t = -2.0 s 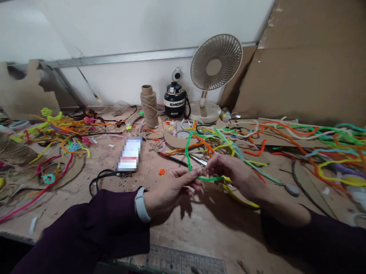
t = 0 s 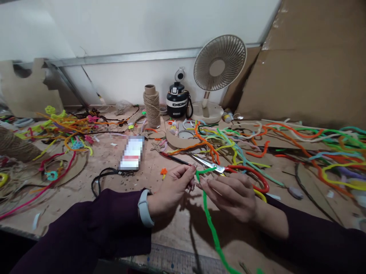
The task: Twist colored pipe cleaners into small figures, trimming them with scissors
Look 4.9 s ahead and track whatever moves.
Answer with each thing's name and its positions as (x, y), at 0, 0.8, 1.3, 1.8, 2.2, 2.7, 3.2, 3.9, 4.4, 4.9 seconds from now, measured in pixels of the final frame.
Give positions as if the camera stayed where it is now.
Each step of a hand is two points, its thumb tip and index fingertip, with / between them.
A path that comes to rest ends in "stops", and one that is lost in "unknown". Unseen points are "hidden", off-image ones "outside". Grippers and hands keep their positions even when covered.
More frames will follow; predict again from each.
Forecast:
green pipe cleaner: (204, 194) (198, 187) (199, 190) (193, 196) (192, 196) (191, 192) (196, 169) (197, 175) (202, 186) (205, 182)
left hand: (198, 166)/(196, 178) (194, 163)/(192, 174) (205, 174)/(200, 180) (204, 177)/(199, 183) (204, 176)/(199, 183) (199, 170)/(198, 176) (194, 160)/(194, 173) (198, 164)/(191, 174) (204, 179)/(196, 187) (202, 172)/(202, 186)
right hand: (209, 189)/(198, 193) (211, 174)/(206, 176) (207, 172)/(210, 182) (209, 172)/(215, 183) (210, 169)/(217, 179) (195, 191)/(189, 197) (199, 178)/(200, 188) (198, 180)/(198, 187) (203, 181)/(204, 187) (206, 173)/(204, 178)

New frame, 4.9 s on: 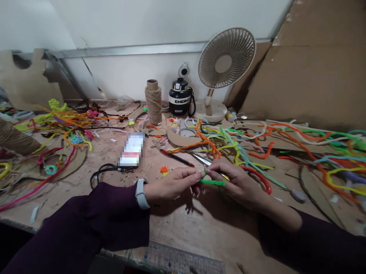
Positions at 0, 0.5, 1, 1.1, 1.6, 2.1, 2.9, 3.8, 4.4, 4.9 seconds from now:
left hand: (204, 172)/(203, 186) (206, 189)/(199, 197) (205, 184)/(205, 192) (205, 185)/(204, 193) (201, 179)/(200, 185) (198, 167)/(192, 182) (203, 171)/(195, 185) (202, 169)/(195, 182) (207, 173)/(197, 192) (205, 190)/(198, 200)
right hand: (208, 173)/(205, 178) (207, 181)/(206, 187) (212, 174)/(208, 180) (211, 175)/(208, 180) (210, 188)/(204, 188) (210, 188)/(201, 181) (212, 192)/(199, 185) (204, 185)/(203, 189) (216, 181)/(209, 183) (220, 186)/(211, 186)

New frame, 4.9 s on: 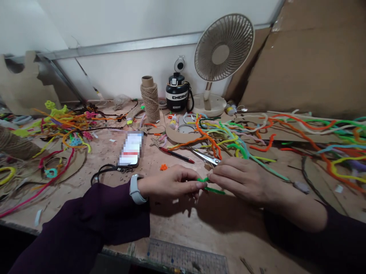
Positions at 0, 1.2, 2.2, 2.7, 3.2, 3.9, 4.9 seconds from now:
green pipe cleaner: (204, 181) (202, 174) (198, 174) (205, 191) (202, 184) (204, 176) (206, 173)
left hand: (205, 186)/(198, 196) (196, 162)/(190, 179) (201, 164)/(194, 177) (206, 186)/(189, 194) (204, 177)/(192, 193) (200, 178)/(198, 188) (201, 178)/(199, 186)
right hand: (220, 181)/(211, 182) (218, 182)/(207, 180) (211, 186)/(199, 183) (207, 184)/(207, 185) (211, 177)/(208, 180) (215, 171)/(211, 173) (219, 180)/(211, 179)

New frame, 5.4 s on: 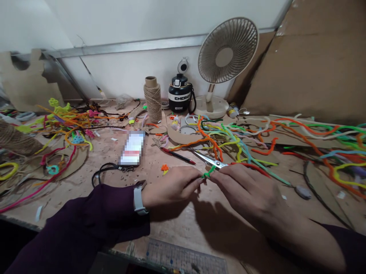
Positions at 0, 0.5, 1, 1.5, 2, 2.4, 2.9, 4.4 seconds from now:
green pipe cleaner: (207, 175) (203, 181) (203, 171) (200, 176) (200, 177) (205, 187) (202, 181) (201, 174)
left hand: (204, 181)/(202, 188) (202, 182)/(200, 189) (200, 168)/(201, 185) (207, 171)/(198, 187) (205, 171)/(195, 188) (208, 177)/(196, 194) (203, 171)/(197, 189) (194, 168)/(195, 182)
right hand: (219, 179)/(210, 176) (218, 201)/(204, 190) (218, 180)/(208, 176) (215, 189)/(203, 183) (212, 186)/(205, 182) (209, 176)/(213, 189) (204, 184)/(203, 190) (203, 179)/(201, 185)

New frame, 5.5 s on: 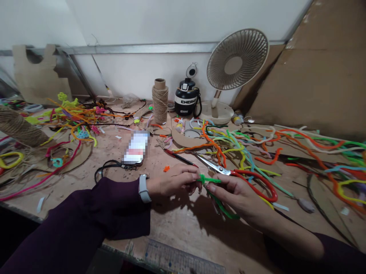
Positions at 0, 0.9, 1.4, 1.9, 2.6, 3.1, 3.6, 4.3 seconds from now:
green pipe cleaner: (204, 180) (204, 184) (205, 184) (205, 192) (205, 186) (208, 185) (209, 187) (212, 177)
left hand: (202, 176)/(198, 188) (208, 174)/(195, 185) (211, 175)/(199, 186) (212, 185)/(196, 194) (210, 179)/(198, 193) (212, 188)/(205, 199) (207, 192)/(208, 198) (204, 173)/(206, 180)
right hand: (205, 186)/(206, 192) (204, 189)/(205, 193) (203, 191)/(202, 193) (211, 188)/(204, 192) (219, 182)/(210, 183) (224, 183)/(212, 183) (222, 185)/(214, 186) (236, 171)/(220, 175)

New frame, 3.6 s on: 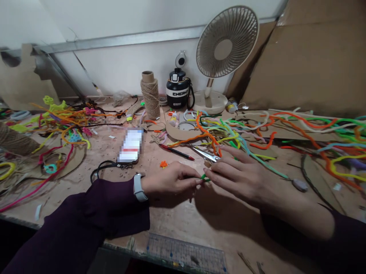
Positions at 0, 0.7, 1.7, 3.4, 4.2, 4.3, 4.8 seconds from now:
green pipe cleaner: (204, 177) (207, 167) (206, 175) (205, 179) (207, 180) (206, 178) (205, 168)
left hand: (203, 182)/(204, 188) (198, 164)/(201, 171) (206, 173)/(201, 180) (205, 176)/(200, 186) (205, 184)/(202, 191) (203, 183)/(201, 189) (199, 171)/(203, 172)
right hand: (217, 174)/(209, 176) (229, 160)/(215, 165) (221, 167)/(211, 171) unknown

